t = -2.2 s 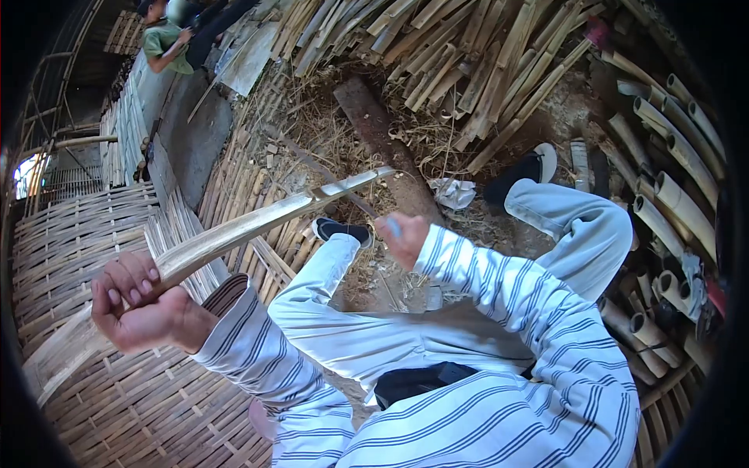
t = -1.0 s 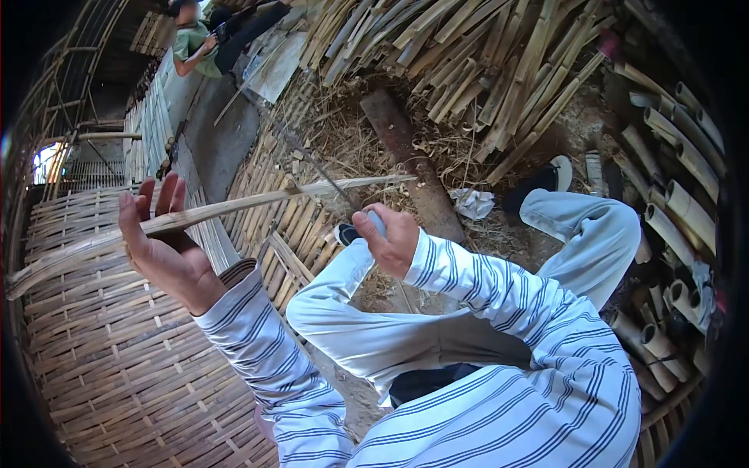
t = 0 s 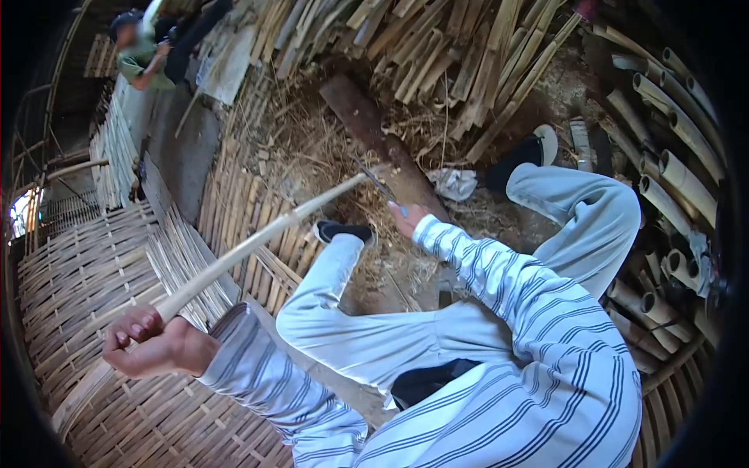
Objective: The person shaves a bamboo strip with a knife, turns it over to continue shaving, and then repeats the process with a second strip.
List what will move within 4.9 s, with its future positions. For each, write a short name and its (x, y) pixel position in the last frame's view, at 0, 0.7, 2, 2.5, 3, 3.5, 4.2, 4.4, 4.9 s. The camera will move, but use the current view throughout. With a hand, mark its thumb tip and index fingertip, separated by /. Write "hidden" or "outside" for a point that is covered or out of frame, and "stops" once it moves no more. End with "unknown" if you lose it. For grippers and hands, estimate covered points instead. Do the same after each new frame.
long split bamboo strip: (234, 256) (233, 269) (233, 264) (229, 280) (230, 279) (222, 297) (215, 295) (224, 287) (227, 286)
long knife with blue handle: (377, 183) (318, 202) (365, 191) (363, 188) (377, 190) (370, 184) (377, 196) (296, 209) (284, 207)
left hand: (107, 329)/(128, 342) (124, 357)/(142, 362) (125, 355)/(141, 359) (134, 363)/(149, 365) (132, 364)/(147, 367) (135, 367)/(149, 369) stops
right hand: (389, 206)/(401, 220) (361, 225)/(373, 230) (387, 236)/(393, 229) (394, 232)/(404, 225) (384, 230)/(386, 222) (393, 219)/(405, 216) (387, 216)/(399, 222) (357, 242)/(372, 240) (342, 243)/(361, 235)

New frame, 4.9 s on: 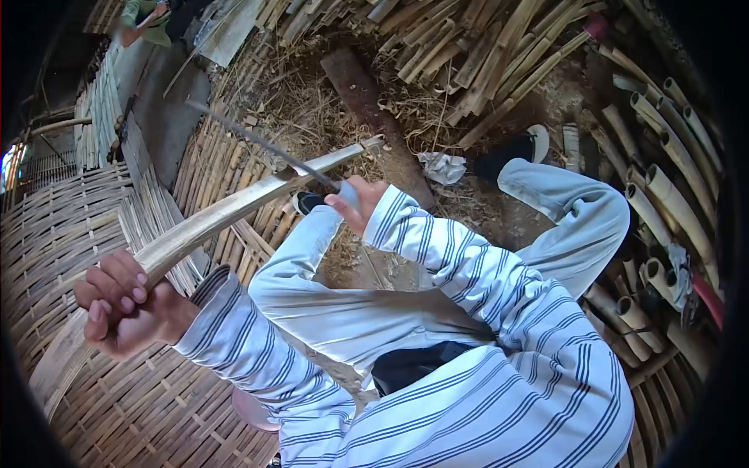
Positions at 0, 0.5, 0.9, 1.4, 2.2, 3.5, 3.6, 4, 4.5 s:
long split bamboo strip: (217, 216) (230, 205) (228, 197) (232, 175) (232, 182) (222, 209) (223, 209) (226, 217) (222, 219)
long knife with blue handle: (281, 154) (325, 158) (382, 157) (383, 153) (311, 149) (404, 170) (404, 167) (383, 131) (310, 175)
left hand: (95, 306)/(112, 316) (93, 299)/(109, 310) (85, 278)/(103, 297) (66, 229)/(79, 255) (77, 246)/(87, 254) (96, 295)/(110, 305) (96, 307)/(111, 313) (94, 305)/(114, 318) (96, 296)/(115, 314)
right hand: (339, 198)/(357, 195) (359, 188)/(365, 189) (391, 179)/(397, 179) (389, 170)/(392, 185) (335, 180)/(345, 182) (415, 190)/(425, 194) (420, 190)/(434, 192) (402, 166)/(403, 178) (357, 208)/(362, 206)

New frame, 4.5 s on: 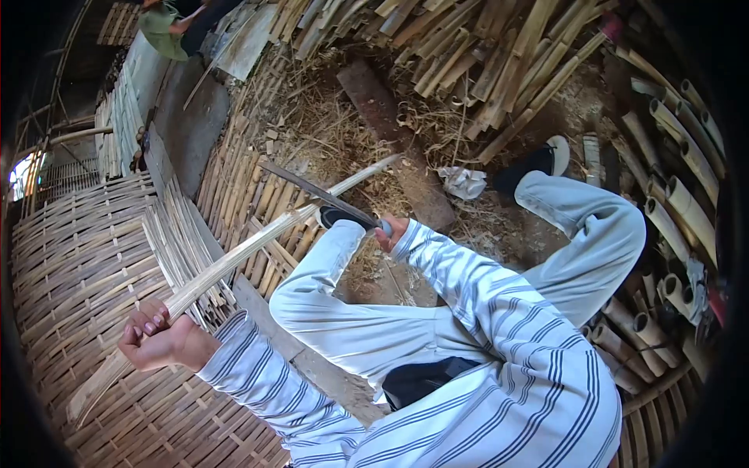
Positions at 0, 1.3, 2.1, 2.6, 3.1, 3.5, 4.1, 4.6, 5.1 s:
long split bamboo strip: (240, 254) (257, 243) (244, 248) (223, 280) (173, 314) (165, 328) (105, 304) (102, 362) (113, 355)
long knife with blue handle: (328, 198) (281, 204) (276, 216) (258, 210) (312, 185) (312, 195) (321, 176) (280, 121) (367, 209)
left hand: (125, 325)/(143, 340) (127, 333)/(148, 350) (125, 344)/(143, 349) (134, 362)/(149, 362) (112, 339)/(127, 338) (107, 323)/(125, 326) (61, 290)/(52, 253) unknown
right hand: (374, 231)/(379, 227) (339, 238)/(353, 240) (345, 265)/(362, 247) (329, 266)/(354, 259) (360, 231)/(383, 237) (362, 245)/(389, 249) (372, 230)/(404, 223) (373, 273)/(390, 262) (383, 256)/(404, 259)

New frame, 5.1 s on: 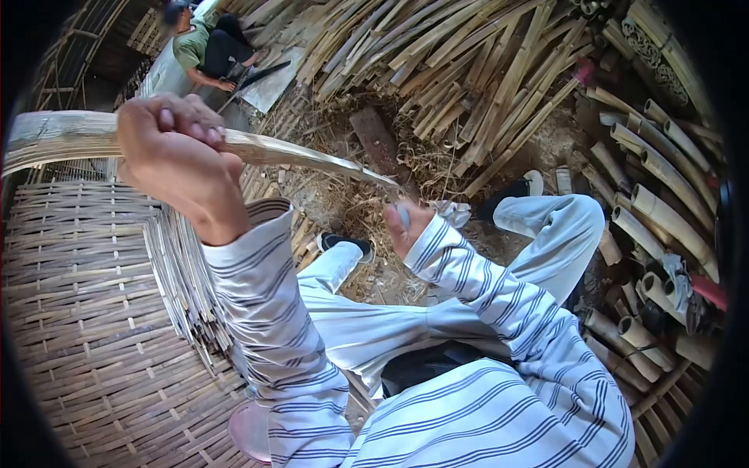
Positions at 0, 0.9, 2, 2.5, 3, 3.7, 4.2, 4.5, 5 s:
long split bamboo strip: (246, 146) (294, 163) (283, 175) (297, 176) (291, 185) (289, 195) (273, 193) (285, 193) (279, 193)
long knife with blue handle: (380, 181) (436, 196) (442, 163) (361, 172) (374, 191) (395, 199) (350, 183) (353, 181) (368, 174)
left hand: (153, 102)/(163, 133) (125, 164)/(131, 183) (112, 187)/(132, 180) (113, 178)/(141, 199) (129, 185)/(144, 213) (127, 204)/(141, 229) (125, 200)/(137, 226) (128, 193)/(139, 228) (118, 194)/(135, 194)
right hand: (390, 211)/(403, 226) (432, 217)/(445, 222) (433, 188)/(441, 201) (391, 206)/(399, 212) (390, 207)/(398, 220) (396, 211)/(404, 223) (381, 213)/(391, 218) (383, 207)/(393, 213) (380, 202)/(390, 208)

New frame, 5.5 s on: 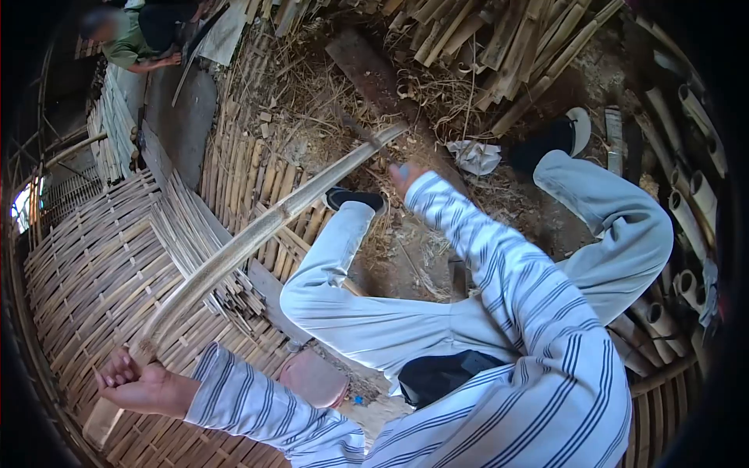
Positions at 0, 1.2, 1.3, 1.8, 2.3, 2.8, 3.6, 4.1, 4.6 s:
long split bamboo strip: (243, 243) (261, 234) (255, 243) (252, 241) (268, 244) (264, 241) (254, 248) (255, 252) (255, 228)
long knife with blue handle: (372, 142) (371, 133) (405, 127) (366, 130) (407, 126) (405, 145) (329, 154) (405, 128) (387, 136)
left hand: (101, 377)/(110, 368) (101, 395)/(122, 405) (103, 400)/(125, 409) (105, 389)/(127, 399) (109, 407)/(130, 411) (107, 402)/(127, 407) (102, 405)/(127, 412) (104, 409)/(124, 411) (93, 372)/(116, 389)
right hand: (385, 173)/(403, 174) (407, 161)/(422, 162) (414, 155)/(427, 160) (394, 160)/(407, 163) (412, 158)/(423, 160) (422, 185)/(428, 179) (394, 196)/(402, 183) (413, 168)/(417, 162) (413, 187)/(420, 173)

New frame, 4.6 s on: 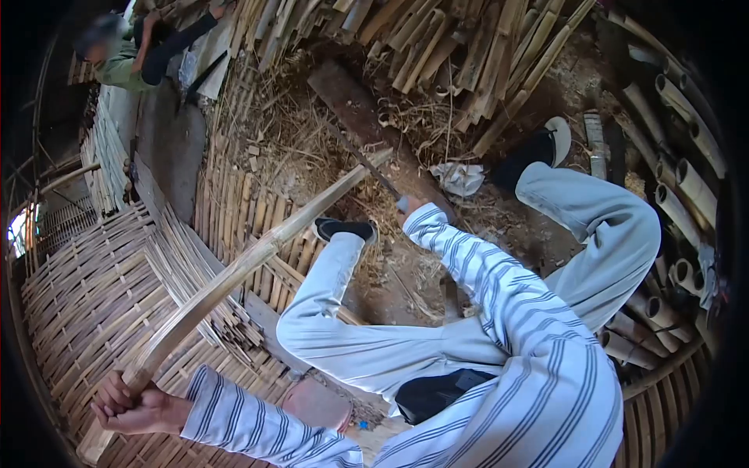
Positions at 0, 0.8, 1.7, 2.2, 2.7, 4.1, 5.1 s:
long split bamboo strip: (246, 263) (248, 269) (252, 259) (212, 309) (165, 326) (270, 345) (281, 365)
long knife with blue handle: (370, 166) (386, 172) (412, 173) (435, 143) (446, 166) (435, 202) (442, 185)
left hand: (97, 398)/(120, 415) (105, 412)/(124, 422) (97, 398)/(117, 411) (98, 409)/(118, 417) (67, 378)/(78, 377) (165, 442)/(181, 446) outside
right hand: (398, 214)/(405, 199) (403, 209)/(410, 195) (431, 207)/(438, 195) (439, 181)/(449, 189) (443, 214)/(459, 222) (451, 221)/(470, 219) (471, 206)/(490, 204)

